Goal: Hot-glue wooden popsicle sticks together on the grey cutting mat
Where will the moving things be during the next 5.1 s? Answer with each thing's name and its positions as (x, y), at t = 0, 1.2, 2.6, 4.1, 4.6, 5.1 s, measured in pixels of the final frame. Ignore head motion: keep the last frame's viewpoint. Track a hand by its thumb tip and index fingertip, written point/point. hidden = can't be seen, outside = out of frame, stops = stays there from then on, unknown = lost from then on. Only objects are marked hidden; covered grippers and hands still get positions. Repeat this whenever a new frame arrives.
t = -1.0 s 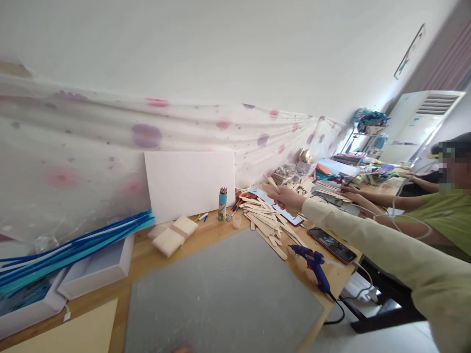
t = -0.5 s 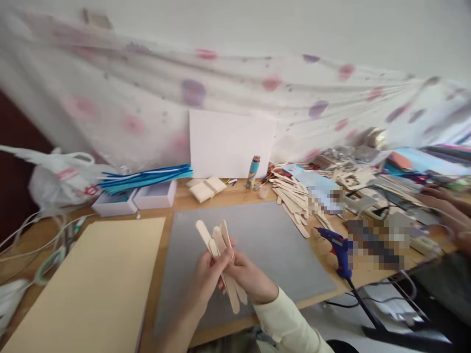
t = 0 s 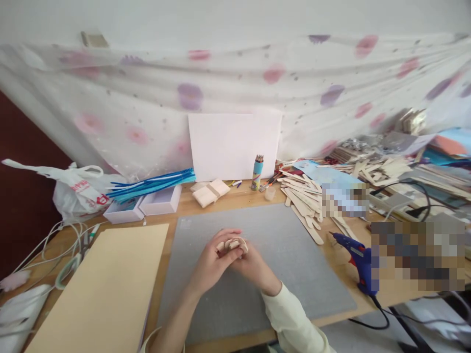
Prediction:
bunch of wooden popsicle sticks: (232, 246) (221, 253) (190, 242) stops
wooden popsicle stick: hidden hidden (265, 236) hidden hidden (234, 251)
left hand: (242, 246)/(245, 242) (223, 229)/(227, 229) (259, 265)/(255, 278) unknown
right hand: (219, 254)/(220, 253) (228, 251)/(221, 253) (265, 238)/(260, 239) outside (458, 266)/outside unknown

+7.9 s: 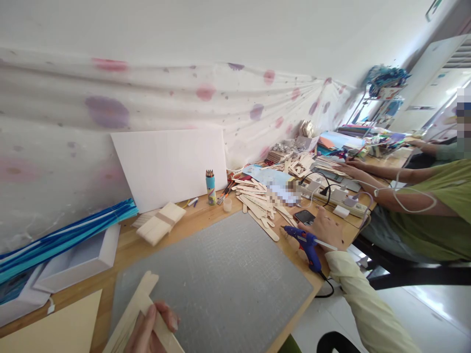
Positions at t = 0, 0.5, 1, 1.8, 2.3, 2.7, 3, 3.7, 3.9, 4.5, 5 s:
wooden popsicle stick: hidden hidden (202, 324) (203, 307) (213, 301) (213, 309) (211, 312) (218, 304) (222, 308) (228, 316) (209, 319)
right hand: (300, 220)/(318, 208) (299, 217)/(317, 208) (246, 298)/(241, 279) (220, 311)/(211, 317) (232, 314)/(213, 293) (233, 323)/(213, 303) (232, 325)/(211, 306) (236, 320)/(214, 298) (231, 326)/(212, 295) (226, 325)/(209, 325) (207, 331)/(196, 339)

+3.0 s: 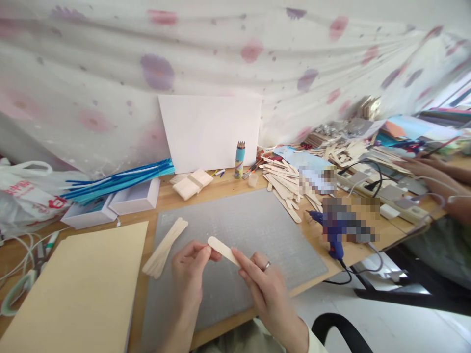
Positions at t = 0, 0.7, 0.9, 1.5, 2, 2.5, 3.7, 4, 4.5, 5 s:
wooden popsicle stick: (230, 255) (236, 253) (239, 257) (245, 261) (229, 258) (223, 257) (237, 255) (237, 259) (238, 261) (314, 233)
left hand: (210, 246)/(212, 254) (217, 239)/(220, 258) (223, 243)/(227, 258) (237, 253)/(238, 273) (223, 252)/(222, 273) (219, 251)/(216, 272) (229, 251)/(226, 271) (226, 252)/(223, 276) (229, 255)/(219, 274) (220, 260)/(210, 276)
right hand: (247, 270)/(231, 250) (250, 268)/(233, 248) (245, 271)/(232, 246) (243, 265)/(228, 263) (227, 265)/(217, 269) (222, 262)/(217, 278) (233, 260)/(225, 257) (231, 266)/(224, 262) (236, 265)/(227, 257) (308, 234)/(288, 234)

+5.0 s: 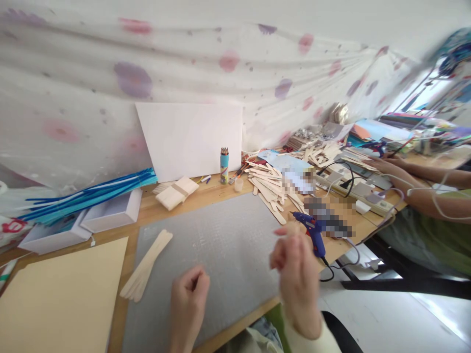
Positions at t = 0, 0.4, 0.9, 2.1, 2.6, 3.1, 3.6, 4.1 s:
wooden popsicle stick: (293, 235) (252, 255) (225, 246) (237, 247) (260, 291) (264, 291) (265, 303) (271, 264)
left hand: (204, 272)/(193, 291) (237, 269)/(239, 277) (228, 266)/(228, 271) (227, 262)/(229, 260) unknown
right hand: (287, 236)/(270, 238) (261, 231)/(249, 231) (395, 228)/(384, 216) (405, 257)/(396, 246) (239, 270)/(231, 286) (245, 269)/(234, 275) (232, 271)/(229, 280) (246, 246)/(239, 259)

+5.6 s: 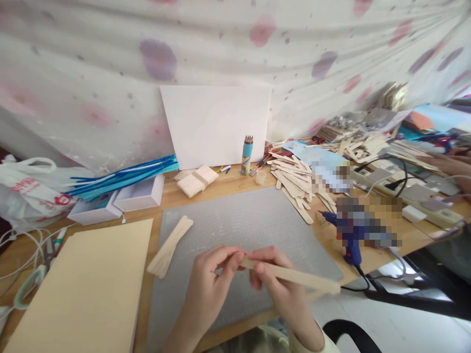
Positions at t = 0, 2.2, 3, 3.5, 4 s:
wooden popsicle stick: (289, 275) (264, 231) (275, 234) (273, 248) (277, 261)
wooden popsicle stick: hidden hidden (162, 234) (261, 246) (271, 248)
left hand: (238, 253)/(245, 258) (137, 258)/(142, 254) (159, 235)/(157, 239) (260, 233)/(257, 249) (270, 240)/(268, 251)
right hand: (261, 259)/(253, 257) (274, 236)/(279, 247) (287, 245)/(291, 252) (283, 252)/(293, 270) (283, 259)/(279, 259)

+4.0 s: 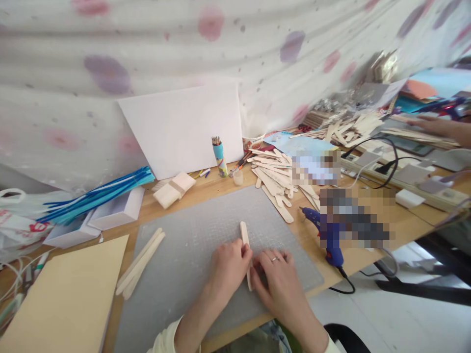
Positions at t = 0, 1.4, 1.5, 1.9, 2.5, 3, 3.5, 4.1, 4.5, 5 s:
wooden popsicle stick: (251, 267) (258, 259) (256, 256) (249, 268) (243, 243) stops
wooden popsicle stick: (247, 253) (175, 275) (171, 285) (141, 329) (195, 242) (219, 228) (221, 242) (210, 237) (210, 234) (212, 239)
blue hot glue gun: (328, 232) (328, 232) (328, 232) (328, 232) (328, 232) (319, 223) (282, 249) (257, 229) (247, 221) (247, 219)
left hand: (245, 244)/(245, 256) (173, 275)/(180, 264) (165, 284)/(175, 270) (138, 326)/(155, 293) (193, 245)/(198, 239) (220, 226)/(216, 220) (218, 237)/(218, 236) (210, 231)/(211, 232) (211, 233)/(210, 234) (212, 234)/(214, 230)
right hand: (255, 265)/(252, 265) (256, 267)/(264, 286) (255, 269)/(263, 290) (225, 303)/(237, 293) (264, 258)/(270, 270) (305, 225)/(314, 236) (269, 240)/(266, 256) (242, 227)/(259, 244) (233, 218)/(249, 234) (232, 218)/(248, 230)

